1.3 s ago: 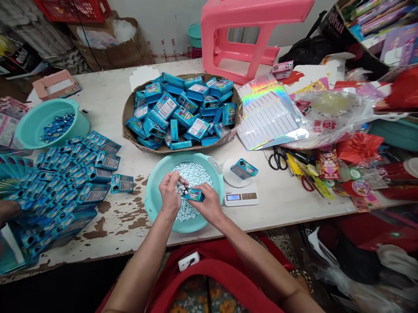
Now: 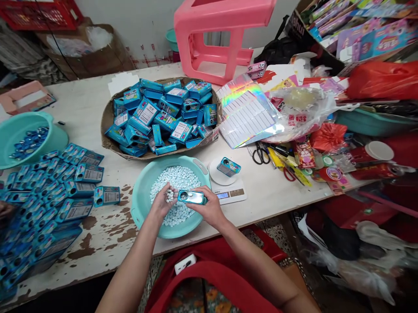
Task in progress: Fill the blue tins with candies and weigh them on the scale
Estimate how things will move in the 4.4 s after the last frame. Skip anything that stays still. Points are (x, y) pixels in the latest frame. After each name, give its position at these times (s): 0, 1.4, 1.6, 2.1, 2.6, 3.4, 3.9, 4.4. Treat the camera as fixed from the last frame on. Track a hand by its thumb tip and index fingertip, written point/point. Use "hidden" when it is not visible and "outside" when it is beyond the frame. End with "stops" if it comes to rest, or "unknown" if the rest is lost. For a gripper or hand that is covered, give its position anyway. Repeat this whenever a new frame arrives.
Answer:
blue candy tin: (229, 167) (229, 167) (229, 167) (229, 167) (229, 167) (204, 167) (202, 200) (196, 201)
blue candy tin: (192, 197) (250, 201) (256, 202) (262, 201) (262, 204) (228, 171) (117, 190) (117, 190)
left hand: (174, 185)/(174, 190) (231, 160)/(230, 162) (230, 161)/(234, 160) (221, 161)/(218, 159) (190, 190)/(190, 189) (211, 168)/(205, 158) (174, 178)/(188, 180) (172, 189)/(179, 184)
right hand: (186, 206)/(190, 193) (263, 198)/(266, 190) (270, 197)/(274, 190) (276, 198)/(280, 191) (274, 202)/(277, 196) (235, 169)/(241, 161) (203, 205)/(206, 194) (196, 207)/(199, 195)

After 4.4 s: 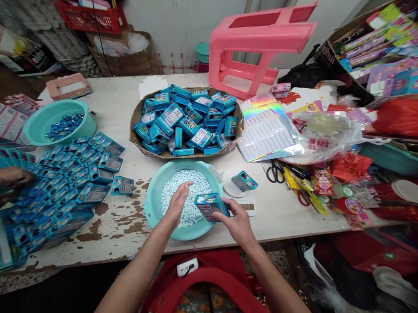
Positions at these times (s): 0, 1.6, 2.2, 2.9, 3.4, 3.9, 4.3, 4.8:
blue candy tin: (211, 206) (220, 193) (194, 205) (197, 199) (239, 180) (242, 178) stops
blue candy tin: (201, 137) (201, 137) (201, 137) (201, 137) (201, 137) (202, 125) (211, 192) (202, 214)
left hand: (194, 190)/(199, 186) (196, 200)/(193, 202) (181, 179)/(179, 189) (178, 176)/(177, 185) (197, 147)/(199, 136) (205, 134)/(202, 121) (203, 193)/(206, 183) (196, 195)/(198, 195)
right hand: (214, 211)/(217, 200) (219, 195)/(226, 186) (192, 207)/(195, 198) (196, 204)/(199, 194) (240, 181)/(246, 174) (250, 175)/(263, 166) (230, 200)/(224, 179) (209, 225)/(215, 207)

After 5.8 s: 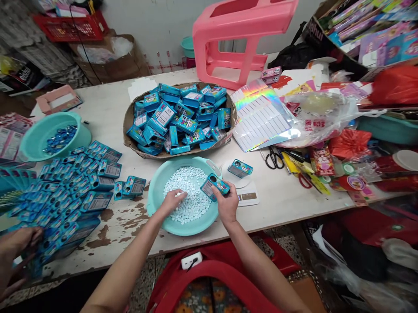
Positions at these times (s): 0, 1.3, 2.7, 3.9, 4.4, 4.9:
blue candy tin: (215, 187) (194, 201) (194, 200) (197, 194) (202, 191) (229, 218)
left hand: (187, 193)/(185, 198) (180, 179)/(184, 185) (182, 181)/(181, 185) (190, 175)/(194, 187) (181, 174)/(189, 175) (202, 209)/(202, 208)
right hand: (214, 187)/(222, 182) (189, 205)/(192, 194) (191, 204)/(192, 194) (194, 200)/(199, 188) (201, 196)/(206, 185) (228, 226)/(233, 212)

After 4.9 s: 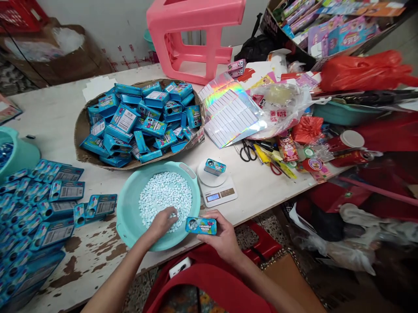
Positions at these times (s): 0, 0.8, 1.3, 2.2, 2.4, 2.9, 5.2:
blue candy tin: (201, 226) (231, 209) (249, 200) (249, 201) (250, 203) (250, 209) (219, 169)
left hand: (178, 219)/(178, 218) (196, 147)/(197, 159) (209, 137)/(210, 148) (195, 140)/(197, 150) (192, 155)/(192, 164) (214, 166)/(211, 169) unknown
right hand: (198, 237)/(203, 220) (230, 213)/(235, 203) (249, 201)/(254, 194) (249, 202)/(254, 195) (250, 204)/(256, 198) (251, 211)/(256, 204) (247, 181)/(247, 176)

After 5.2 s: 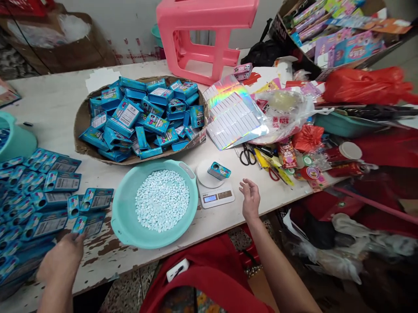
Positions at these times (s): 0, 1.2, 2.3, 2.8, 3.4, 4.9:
blue candy tin: (219, 171) (202, 179) (219, 171) stops
right hand: (247, 185)/(246, 180) (203, 184)/(204, 174) (242, 181)/(246, 175) (241, 187)/(242, 183) (217, 175)/(220, 167) (237, 184)/(239, 179)

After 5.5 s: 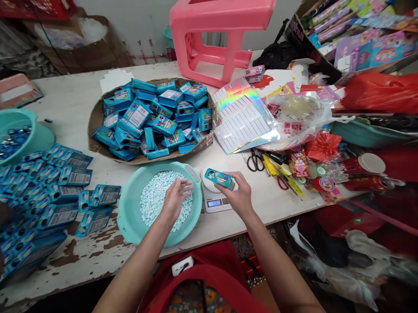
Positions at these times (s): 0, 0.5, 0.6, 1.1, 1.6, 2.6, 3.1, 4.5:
blue candy tin: (219, 178) (201, 189) (203, 188) (221, 176) (220, 176) (204, 170) (90, 248) (91, 236)
blue candy tin: (204, 119) (204, 119) (204, 119) (204, 119) (204, 119) (204, 119) (196, 123) (221, 207)
left hand: (179, 179)/(187, 181) (182, 176)/(189, 179) (187, 176)/(191, 179) (174, 180)/(177, 181) (179, 195)/(180, 197) (201, 178)/(197, 178) (83, 256)/(84, 256) (177, 199)/(177, 203)
right hand: (217, 185)/(221, 176) (202, 193)/(201, 184) (203, 192)/(203, 183) (219, 180)/(224, 172) (247, 194)/(248, 189) (241, 193)/(242, 188) (192, 129)/(196, 112) (225, 203)/(226, 196)

